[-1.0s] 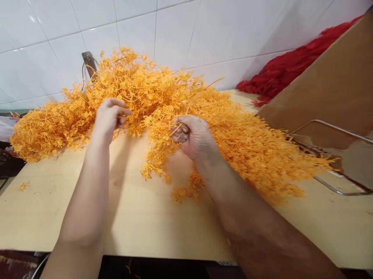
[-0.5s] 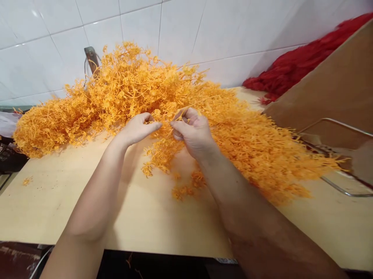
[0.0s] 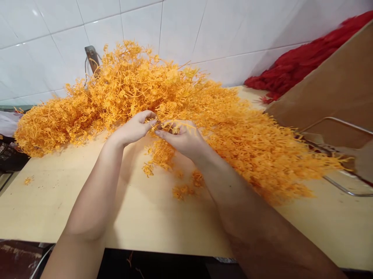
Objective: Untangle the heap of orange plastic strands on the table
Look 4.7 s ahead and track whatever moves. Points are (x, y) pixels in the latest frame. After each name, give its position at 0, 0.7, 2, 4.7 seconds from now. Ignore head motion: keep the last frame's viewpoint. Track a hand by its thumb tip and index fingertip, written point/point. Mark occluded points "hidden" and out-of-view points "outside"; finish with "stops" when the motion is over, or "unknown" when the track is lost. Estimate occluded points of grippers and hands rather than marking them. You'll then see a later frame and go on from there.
orange plastic leafy strand: (163, 146) (156, 137) (162, 143) (172, 145)
left hand: (157, 122)/(158, 123) (137, 121)/(139, 122) (163, 141)/(151, 149) (202, 71)/(210, 78)
right hand: (154, 131)/(155, 130) (163, 134)/(171, 139) (157, 128)/(157, 134) (171, 123)/(166, 131)

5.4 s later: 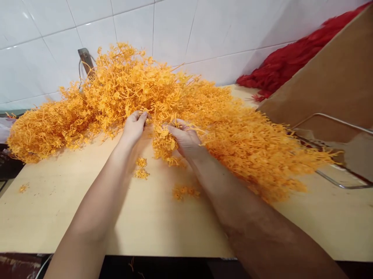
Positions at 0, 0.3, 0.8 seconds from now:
orange plastic leafy strand: (164, 139) (168, 141) (181, 150)
left hand: (147, 112)/(149, 118) (155, 120)/(156, 124) (173, 136)/(173, 138)
right hand: (163, 126)/(167, 125) (169, 125)/(176, 121) (167, 122)/(167, 125)

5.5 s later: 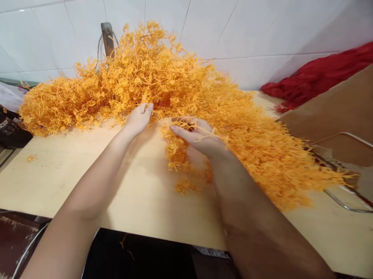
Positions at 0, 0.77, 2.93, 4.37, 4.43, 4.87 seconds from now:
orange plastic leafy strand: (178, 143) hidden (189, 129) (175, 142) stops
left hand: (153, 103)/(148, 114) (146, 95)/(145, 105) (161, 162)/(151, 178) (180, 164)/(175, 168) (173, 158)/(172, 162) (164, 148)/(162, 145)

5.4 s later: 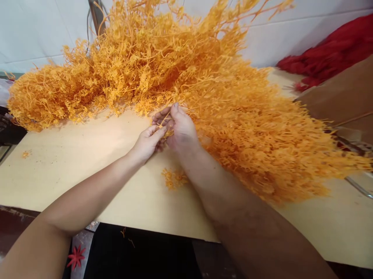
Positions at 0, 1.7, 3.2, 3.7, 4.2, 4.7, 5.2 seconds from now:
orange plastic leafy strand: (166, 128) (180, 104) hidden hidden hidden hidden hidden
orange plastic leafy strand: hidden hidden (151, 126) (156, 123) (164, 123) (156, 124) (153, 122)
left hand: (168, 127)/(164, 135) (188, 91)/(181, 88) (135, 103)/(131, 107) (140, 100)/(129, 100) (167, 108)/(159, 109) (153, 102)/(147, 114) (153, 104)/(147, 115)
right hand: (175, 104)/(167, 114) (164, 96)/(160, 110) (173, 116)/(173, 120) (161, 99)/(165, 113) (168, 93)/(170, 111) (156, 105)/(165, 112) (151, 111)/(159, 122)

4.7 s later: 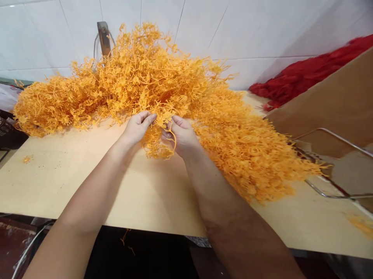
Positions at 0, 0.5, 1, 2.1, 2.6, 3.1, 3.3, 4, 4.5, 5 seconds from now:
orange plastic leafy strand: (159, 133) (156, 132) (160, 133) (161, 128) (157, 129) (159, 126) (159, 125) (154, 134) (152, 129) (151, 136)
left hand: (156, 115)/(151, 124) (155, 116)/(150, 126) (162, 123)/(162, 127) (158, 142)/(163, 142) (169, 139)/(162, 148) (177, 145)/(174, 149) (160, 144)/(167, 142) (151, 121)/(145, 129) (107, 110)/(109, 117) (128, 129)/(131, 128)
right hand: (160, 117)/(166, 123) (157, 122)/(161, 132) (163, 116)/(168, 132) (167, 112)/(175, 128) (165, 121)/(170, 134) (164, 126)/(167, 132) (166, 122)/(174, 128) (154, 129)/(147, 131) (147, 150)/(140, 152) (142, 163)/(135, 169)

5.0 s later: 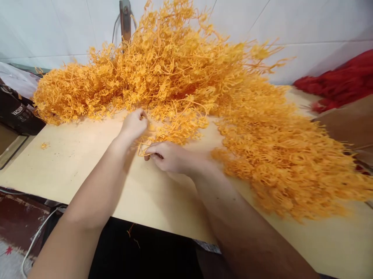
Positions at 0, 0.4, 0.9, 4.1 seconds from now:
orange plastic leafy strand: (169, 130) (172, 129) (175, 124) (180, 127)
left hand: (144, 121)/(146, 120) (159, 130)/(155, 131) (168, 123)/(162, 123) (177, 136)/(164, 141)
right hand: (157, 158)/(149, 164) (152, 159)/(162, 162) (164, 126)/(162, 128) (171, 121)/(171, 119)

